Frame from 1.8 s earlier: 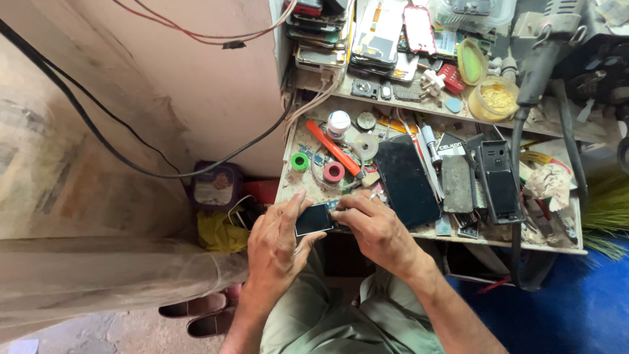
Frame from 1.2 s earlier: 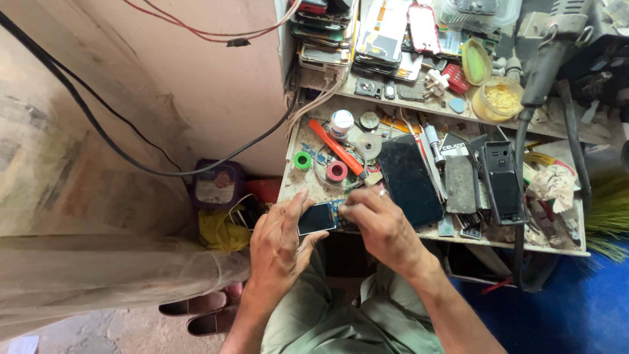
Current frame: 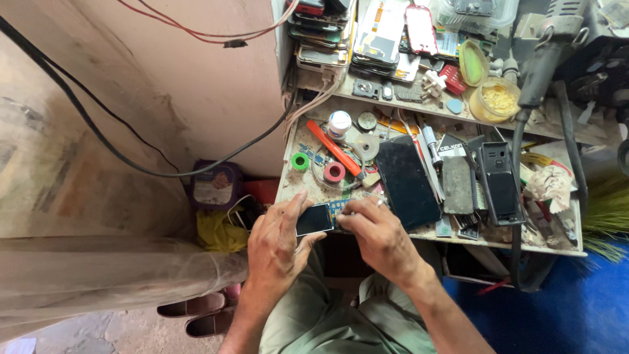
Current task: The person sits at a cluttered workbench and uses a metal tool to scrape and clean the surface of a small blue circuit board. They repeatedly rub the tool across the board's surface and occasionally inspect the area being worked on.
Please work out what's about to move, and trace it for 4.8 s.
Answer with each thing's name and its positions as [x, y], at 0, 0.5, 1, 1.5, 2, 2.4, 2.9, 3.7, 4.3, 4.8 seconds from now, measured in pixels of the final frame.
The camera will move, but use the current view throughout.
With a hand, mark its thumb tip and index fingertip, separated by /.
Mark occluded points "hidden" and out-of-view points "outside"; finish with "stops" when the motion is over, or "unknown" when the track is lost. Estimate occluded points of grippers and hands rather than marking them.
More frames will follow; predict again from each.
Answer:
small scraping tool: [338, 216] [338, 212] [337, 207] [337, 202] [334, 202] [332, 203] [366, 191] hidden hidden [343, 222]
right hand: [353, 225]/[344, 218] [346, 218]/[340, 210] [348, 225]/[341, 220] [350, 209]/[343, 203] [353, 212]/[342, 209] [348, 212]/[337, 209] [374, 197]/[370, 193] [349, 216]/[340, 213] [352, 212]/[343, 208] [358, 232]/[347, 226]

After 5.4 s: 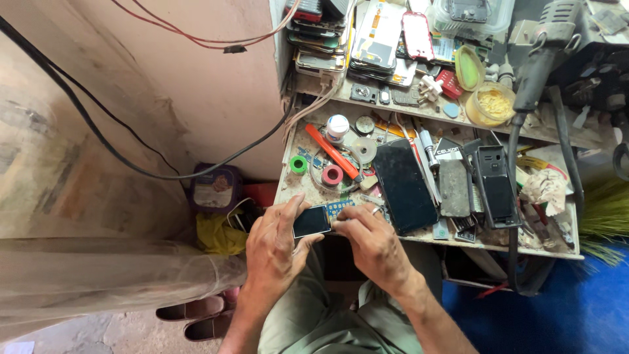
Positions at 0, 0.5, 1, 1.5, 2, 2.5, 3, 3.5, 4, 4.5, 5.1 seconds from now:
blue circuit board with screen: [324, 219] [322, 220] [324, 220] [323, 218] [324, 218] [324, 219] [322, 219] [324, 220] [327, 220] [320, 220] [332, 230]
small scraping tool: [334, 222] [337, 221] [338, 218] [334, 225] [344, 227] [359, 225] [336, 219] [359, 216] [335, 208] [372, 207] [375, 206]
left hand: [319, 238]/[301, 192] [317, 238]/[300, 191] [318, 239]/[302, 192] [316, 237]/[300, 190] [318, 238]/[301, 192] [317, 239]/[300, 192] [318, 238]/[299, 192] [318, 239]/[298, 194] [321, 238]/[301, 195] [315, 240]/[278, 192] [323, 260]/[302, 192]
right hand: [344, 229]/[339, 225] [350, 228]/[343, 221] [350, 225]/[343, 218] [344, 233]/[340, 228] [355, 234]/[350, 228] [366, 228]/[364, 222] [342, 226]/[339, 221] [365, 220]/[363, 211] [342, 219]/[338, 210] [382, 215]/[380, 203] [368, 227]/[356, 216]

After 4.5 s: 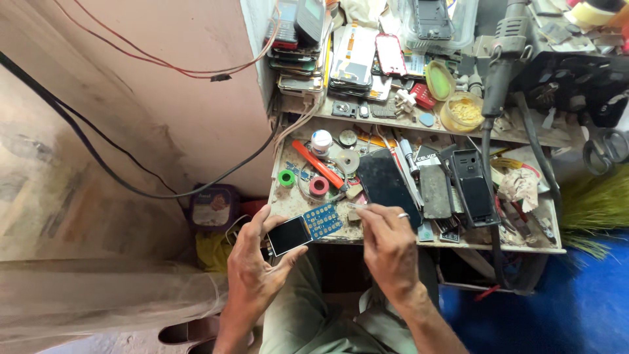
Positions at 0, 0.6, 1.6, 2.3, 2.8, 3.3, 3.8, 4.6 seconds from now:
blue circuit board with screen: [306, 229] [318, 239] [279, 218] [273, 218] [274, 219] [274, 217] [274, 220] [284, 215]
white and red toothbrush: [406, 173] [406, 173] [406, 173] [415, 188] [411, 182] [416, 106] [423, 231] [354, 234]
left hand: [303, 249]/[264, 205] [309, 266]/[287, 205] [250, 210]/[270, 183] [245, 212]/[263, 183] [247, 212]/[265, 184] [246, 208]/[266, 180] [245, 213]/[265, 183] [254, 207]/[274, 175]
right hand: [365, 221]/[362, 209] [354, 234]/[342, 224] [440, 192]/[442, 185] [386, 139]/[398, 143] [395, 152]/[405, 151] [416, 97]/[425, 99] [408, 234]/[426, 224] [348, 243]/[354, 213]

